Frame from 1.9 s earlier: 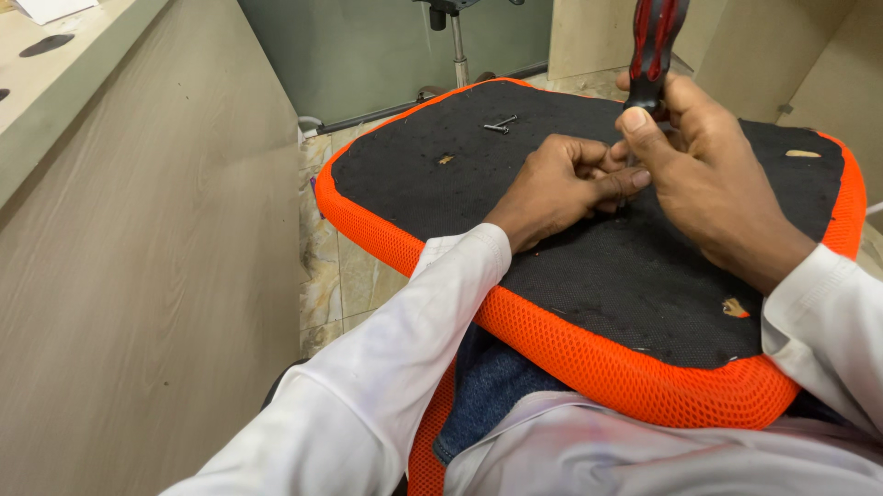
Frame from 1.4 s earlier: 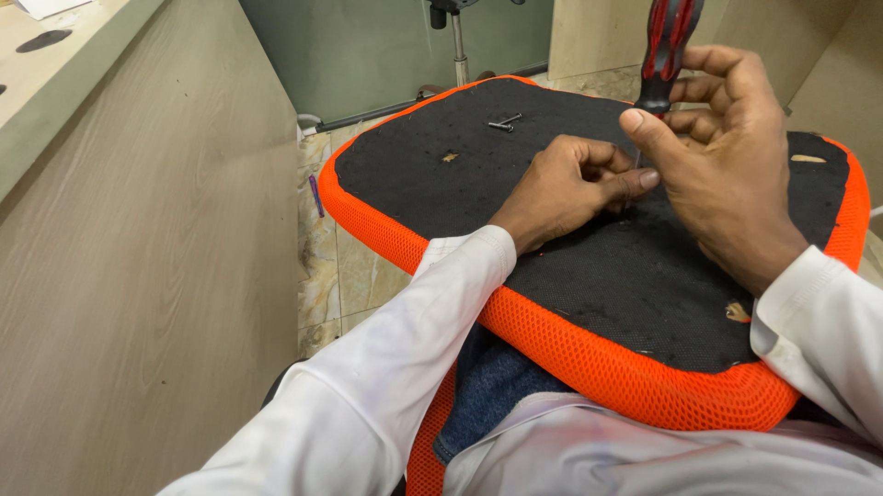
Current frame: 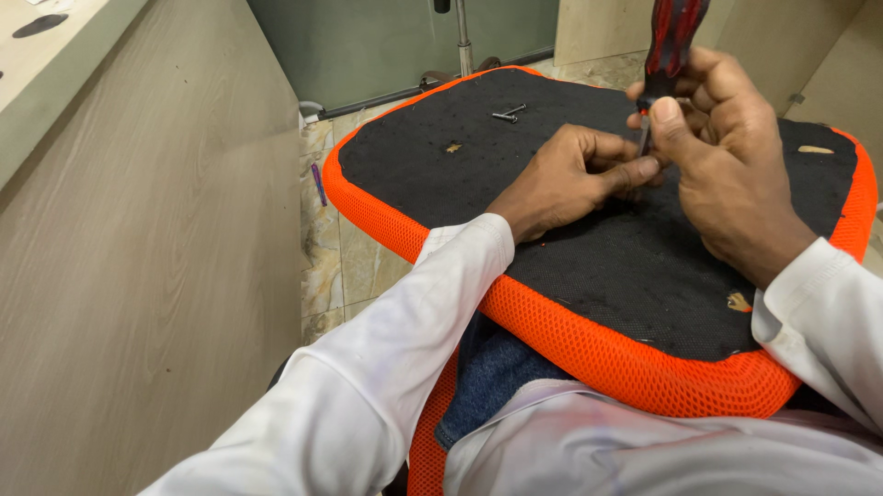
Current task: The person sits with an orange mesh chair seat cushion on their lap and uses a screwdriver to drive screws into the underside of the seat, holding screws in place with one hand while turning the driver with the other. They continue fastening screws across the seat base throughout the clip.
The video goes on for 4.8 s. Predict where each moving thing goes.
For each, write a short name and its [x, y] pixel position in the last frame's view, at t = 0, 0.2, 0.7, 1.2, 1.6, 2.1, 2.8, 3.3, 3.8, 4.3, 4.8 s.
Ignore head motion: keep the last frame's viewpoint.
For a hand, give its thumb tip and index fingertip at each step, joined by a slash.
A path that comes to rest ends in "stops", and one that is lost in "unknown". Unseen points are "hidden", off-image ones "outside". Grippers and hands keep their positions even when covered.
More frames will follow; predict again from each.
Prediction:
left hand: [658, 167]/[661, 174] [654, 168]/[650, 175] [661, 161]/[663, 162] [654, 168]/[651, 173] [650, 183]/[629, 189] [649, 174]/[642, 182] [647, 170]/[642, 170] [649, 175]/[644, 171] [644, 172]/[640, 171] [650, 162]/[649, 153] [650, 162]/[654, 152]
right hand: [657, 101]/[658, 52] [657, 107]/[679, 47] [659, 99]/[681, 61] [642, 117]/[650, 72] [624, 123]/[663, 62] [647, 106]/[671, 56] [638, 116]/[667, 65] [640, 110]/[667, 59] [652, 112]/[673, 58] [653, 95]/[645, 54] [659, 104]/[661, 54]

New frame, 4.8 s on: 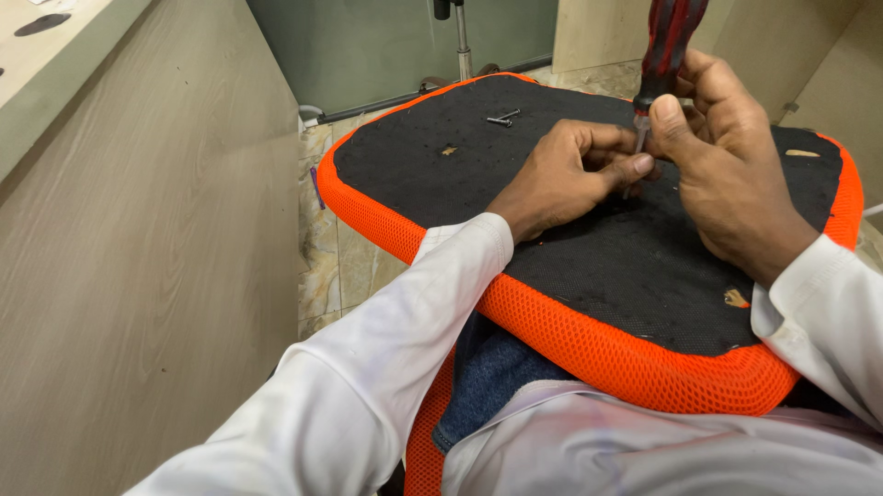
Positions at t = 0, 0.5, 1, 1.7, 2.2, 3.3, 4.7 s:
left hand: [653, 163]/[657, 154] [656, 169]/[649, 165] [656, 176]/[639, 176] [659, 167]/[653, 164] [661, 174]/[644, 177] [650, 174]/[639, 172] [650, 164]/[654, 152]
right hand: [662, 106]/[664, 57] [655, 105]/[655, 70] [652, 110]/[678, 67] [658, 105]/[657, 66] [649, 108]/[652, 71] [641, 115]/[672, 55] [669, 100]/[672, 60]

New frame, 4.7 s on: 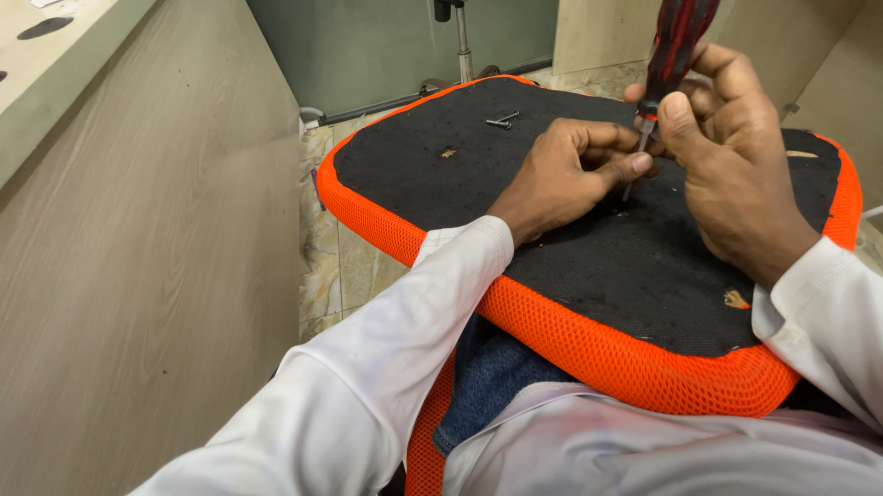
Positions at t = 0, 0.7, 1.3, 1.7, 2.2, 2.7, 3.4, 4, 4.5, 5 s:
left hand: [651, 164]/[655, 151] [653, 170]/[650, 156] [654, 173]/[649, 159] [656, 181]/[645, 174] [657, 183]/[640, 178] [647, 167]/[652, 160] [649, 173]/[638, 170] [651, 164]/[652, 161] [651, 182]/[641, 174] [651, 182]/[636, 174]
right hand: [669, 99]/[672, 60] [659, 98]/[647, 50] [655, 103]/[646, 57] [653, 110]/[685, 80] [645, 117]/[656, 63] [647, 111]/[677, 61] [658, 102]/[660, 54] [653, 100]/[664, 52] [647, 108]/[683, 53] [641, 124]/[684, 49]

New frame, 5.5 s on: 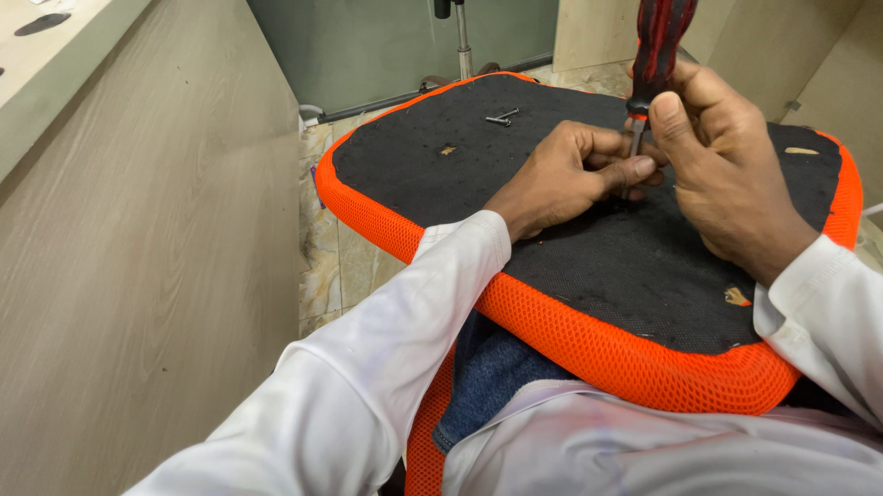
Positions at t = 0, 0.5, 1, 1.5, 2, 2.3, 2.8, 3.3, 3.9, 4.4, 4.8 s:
red and black screwdriver: [650, 70] [663, 71] [672, 77] [668, 68] [677, 62] [684, 58] [714, 56] [706, 47] [713, 40] [701, 40] [685, 44]
left hand: [653, 167]/[663, 164] [652, 175]/[647, 172] [654, 185]/[639, 182] [653, 171]/[660, 172] [664, 177]/[645, 182] [659, 169]/[653, 176] [667, 163]/[651, 190] [659, 160]/[656, 194] [663, 155]/[656, 180] [672, 155]/[653, 175] [664, 167]/[647, 175]
right hand: [657, 98]/[629, 72] [653, 98]/[667, 53] [649, 114]/[684, 59] [653, 111]/[665, 65] [655, 108]/[670, 58] [660, 100]/[672, 60] [675, 87]/[676, 112] [658, 80]/[680, 111] [667, 70]/[681, 93] [679, 72]/[674, 87] [652, 98]/[694, 46]

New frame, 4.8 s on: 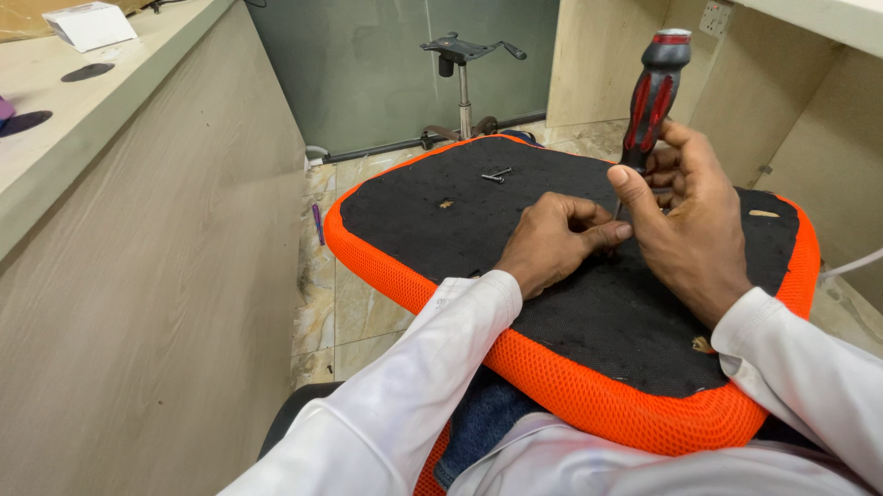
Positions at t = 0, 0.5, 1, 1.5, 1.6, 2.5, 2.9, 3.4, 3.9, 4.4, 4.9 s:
red and black screwdriver: [642, 134] [633, 138] [616, 144] [636, 144] [647, 147] [633, 142] [637, 147] [642, 139] [633, 139] stops
left hand: [629, 232]/[615, 236] [636, 239]/[610, 246] [631, 230]/[617, 244] [627, 246]/[604, 249] [629, 250]/[604, 248] [628, 239]/[610, 234] [620, 245]/[598, 237] [623, 236]/[613, 228] [628, 235]/[620, 223] [628, 230]/[637, 217] [628, 226]/[628, 222]
right hand: [615, 176]/[649, 134] [628, 183]/[660, 134] [617, 183]/[636, 126] [607, 185]/[630, 127] [607, 186]/[634, 123] [620, 180]/[660, 120] [606, 189]/[635, 132] [614, 182]/[648, 120] [620, 180]/[636, 124] [631, 179]/[659, 118] [624, 184]/[641, 126]

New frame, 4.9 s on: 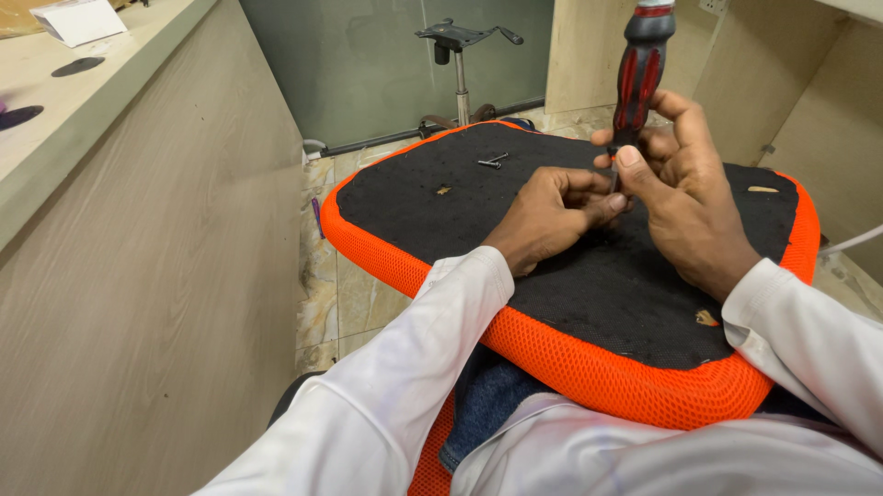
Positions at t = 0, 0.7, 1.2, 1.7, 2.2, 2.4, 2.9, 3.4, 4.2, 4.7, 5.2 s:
right hand: [622, 157]/[638, 98] [612, 156]/[615, 110] [623, 154]/[640, 104] [615, 154]/[646, 82] [622, 155]/[627, 97] [613, 160]/[623, 98] [619, 155]/[646, 95] [633, 150]/[646, 108] [610, 160]/[623, 100] stops

